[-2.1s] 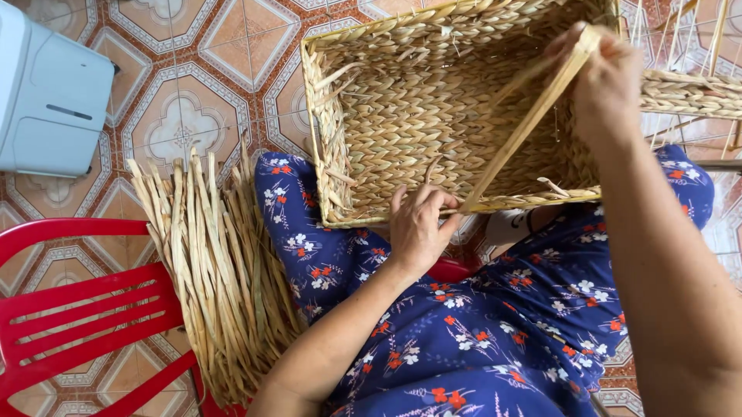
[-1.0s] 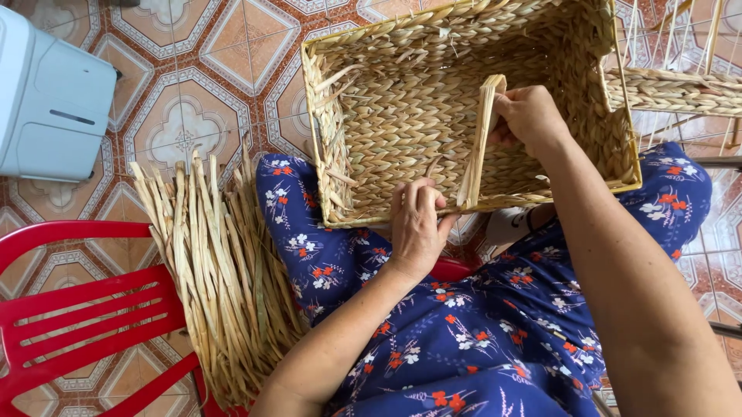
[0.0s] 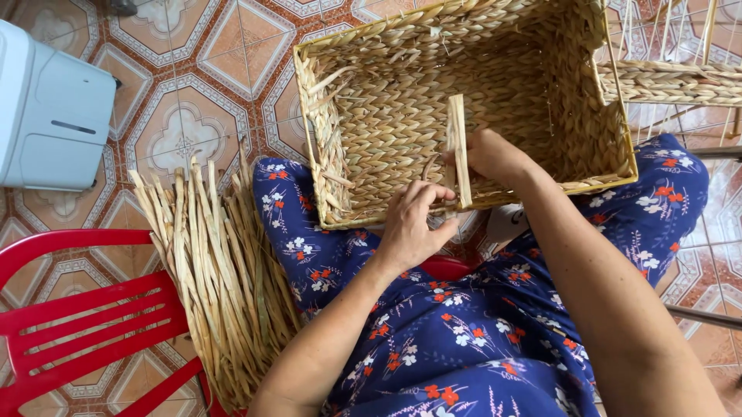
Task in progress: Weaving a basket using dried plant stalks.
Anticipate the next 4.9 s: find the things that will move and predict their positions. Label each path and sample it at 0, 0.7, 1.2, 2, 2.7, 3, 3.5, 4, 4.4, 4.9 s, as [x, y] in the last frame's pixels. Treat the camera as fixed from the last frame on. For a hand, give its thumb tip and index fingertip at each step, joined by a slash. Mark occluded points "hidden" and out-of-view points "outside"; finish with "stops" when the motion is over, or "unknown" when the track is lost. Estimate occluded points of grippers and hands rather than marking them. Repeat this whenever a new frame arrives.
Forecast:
dried weaving stalk: [458, 133] [455, 198] [546, 312] [520, 98] [512, 104] [498, 103] [475, 150] [480, 193] [524, 318] [615, 254]
left hand: [455, 220]/[448, 197] [455, 203]/[441, 201] [457, 206]/[445, 207] [465, 203]/[458, 200] [474, 219]/[461, 204] [473, 214]/[456, 191] [470, 207]/[462, 203] [469, 203]/[459, 202] [470, 203]/[461, 200] [475, 219]/[479, 208]
right hand: [446, 154]/[451, 164] [496, 249]/[496, 240] [496, 265]/[481, 244] [545, 58]/[565, 13] [530, 75]/[514, 96] [507, 85]/[495, 110] [478, 160]/[474, 167] [500, 252]/[491, 240] [523, 278]/[509, 249] [590, 248]/[576, 240]

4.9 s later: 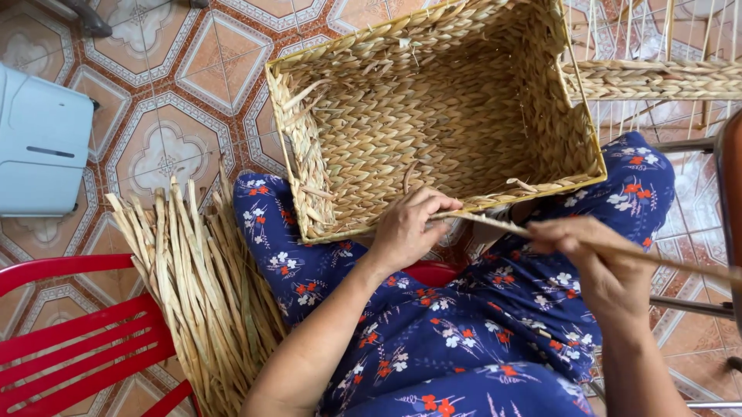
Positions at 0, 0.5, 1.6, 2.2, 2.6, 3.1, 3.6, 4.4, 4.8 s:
dried weaving stalk: [586, 244] [450, 90] [453, 122] [463, 158] [564, 301] [593, 279] [544, 294] [479, 103] [472, 121]
left hand: [452, 220]/[456, 208] [450, 201]/[442, 205] [457, 208]/[442, 191] [452, 198]/[445, 200] [452, 200]/[442, 200] [451, 200]/[442, 197] [467, 199]/[460, 198] [462, 210]/[451, 197] [462, 210]/[450, 193]
right hand: [560, 240]/[547, 233] [465, 49]/[445, 31] [463, 131]/[462, 146] [479, 234]/[465, 218] [624, 332]/[609, 321] [520, 242]/[511, 236] [482, 252]/[477, 236] [480, 79]/[478, 75] [477, 89]/[472, 109]

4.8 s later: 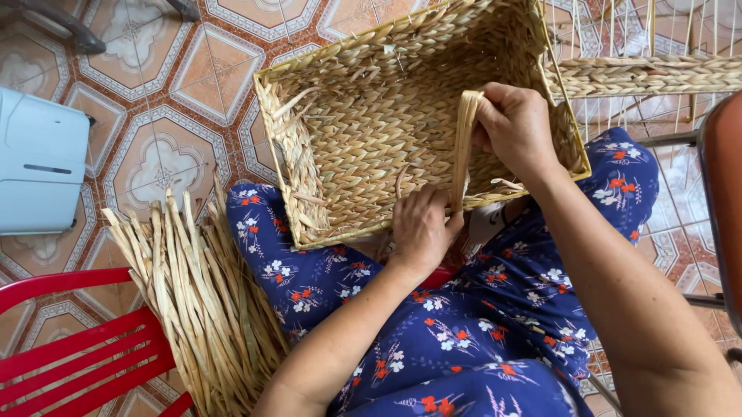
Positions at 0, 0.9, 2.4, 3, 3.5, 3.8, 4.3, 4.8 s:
dried weaving stalk: [465, 127] [449, 145] [599, 270] [573, 318] [460, 89] [496, 112] [414, 114] [473, 150]
left hand: [458, 215]/[445, 198] [458, 210]/[446, 203] [458, 217]/[457, 208] [430, 223]/[447, 219] [450, 220]/[443, 216] [451, 220]/[444, 215] [452, 220]/[457, 217] [466, 231]/[452, 218]
right hand: [469, 96]/[465, 115] [447, 128]/[449, 141] [564, 261]/[550, 256] [500, 297]/[490, 285] [454, 122]/[453, 84] [490, 105]/[484, 87] [409, 154]/[393, 140] [488, 127]/[482, 143]

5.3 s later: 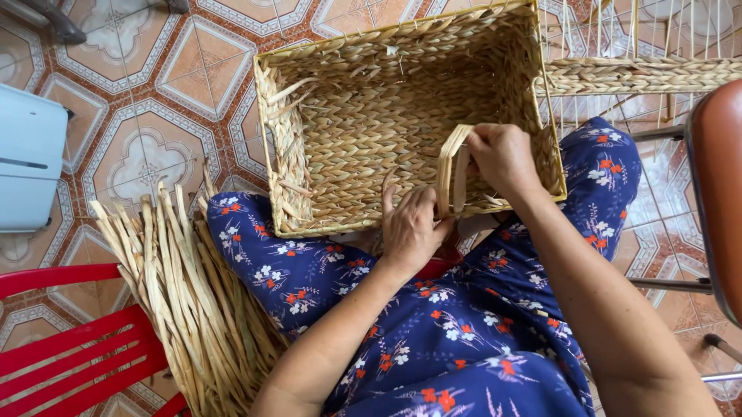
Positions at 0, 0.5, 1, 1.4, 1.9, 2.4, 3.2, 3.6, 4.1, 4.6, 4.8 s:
dried weaving stalk: [450, 151] [451, 174] [493, 286] [517, 289] [505, 317] [448, 114] [456, 154] [460, 155] [456, 164] [459, 204] [463, 231]
left hand: [454, 219]/[436, 193] [444, 212]/[438, 212] [441, 208]/[431, 212] [440, 208]/[432, 212] [452, 209]/[445, 207] [445, 225]/[436, 205] [446, 213]/[440, 203] [452, 217]/[442, 208] [446, 221]/[435, 202] [457, 211]/[444, 211] [455, 212]/[440, 212]
right hand: [465, 133]/[463, 141] [495, 210]/[475, 200] [536, 324]/[522, 324] [477, 256]/[464, 240] [477, 280]/[466, 261] [445, 179]/[458, 130] [463, 145]/[461, 135] [463, 140]/[461, 132] [466, 144]/[460, 142] [470, 227]/[478, 236] [479, 265]/[481, 285]

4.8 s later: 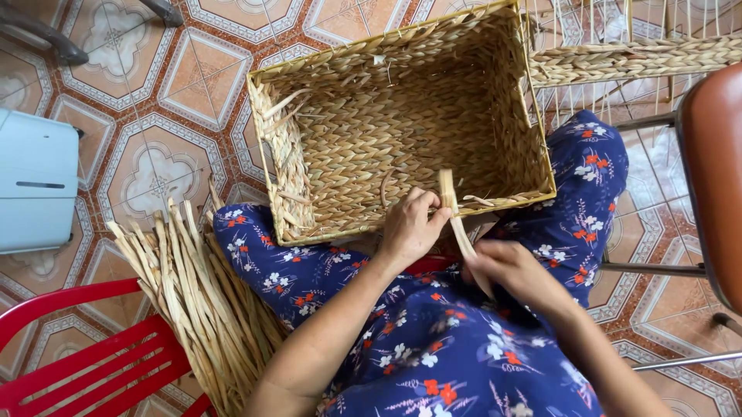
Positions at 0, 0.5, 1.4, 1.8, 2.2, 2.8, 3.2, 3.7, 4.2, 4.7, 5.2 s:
dried weaving stalk: [459, 229] [477, 270] [489, 229] [457, 131] [452, 123] [446, 181] [458, 167] [456, 171] [464, 200] [493, 283] [510, 248]
left hand: [449, 210]/[436, 212] [447, 213]/[434, 209] [450, 221]/[444, 216] [446, 218]/[437, 210] [447, 221]/[442, 216] [445, 213]/[439, 203] [459, 226]/[450, 214] [460, 223]/[443, 203] [449, 218]/[449, 210] [449, 211]/[439, 215] [448, 211]/[438, 213]
right hand: [476, 262]/[480, 281] [468, 257]/[469, 274] [491, 218]/[461, 222] [474, 195]/[479, 189] [468, 196]/[453, 182] [444, 170]/[438, 158] [466, 160]/[465, 149] [463, 154]/[458, 149] [483, 200]/[486, 192] [522, 320]/[525, 335] [497, 250]/[493, 263]

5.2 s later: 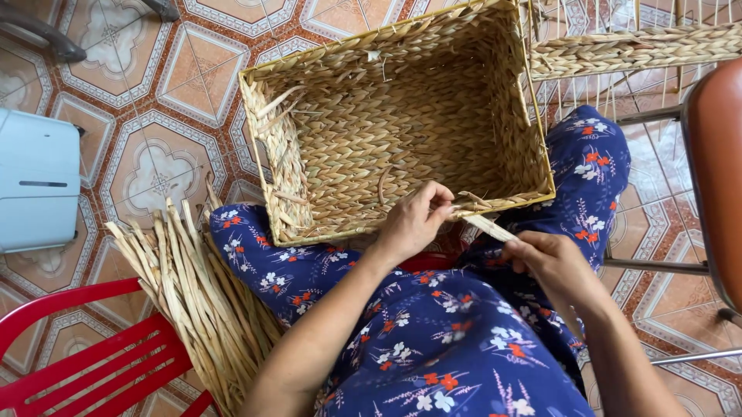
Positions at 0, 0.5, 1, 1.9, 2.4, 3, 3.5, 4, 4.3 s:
dried weaving stalk: [516, 243] [490, 283] [453, 142] [471, 163] [462, 184] [464, 184] [486, 266] [498, 259] [467, 212]
left hand: [453, 205]/[442, 207] [463, 209]/[459, 208] [466, 210]/[458, 205] [472, 219]/[454, 204] [467, 223]/[451, 212] [469, 213]/[454, 212] [469, 211]/[452, 212] [460, 220]/[465, 210] [471, 216]/[466, 206]
right hand: [503, 246]/[498, 258] [478, 258]/[467, 276] [494, 159]/[464, 157] [479, 148]/[473, 152] [469, 173]/[475, 177] [469, 227]/[462, 238] [489, 250]/[483, 245] [498, 255]/[493, 279] [485, 197]/[460, 210]

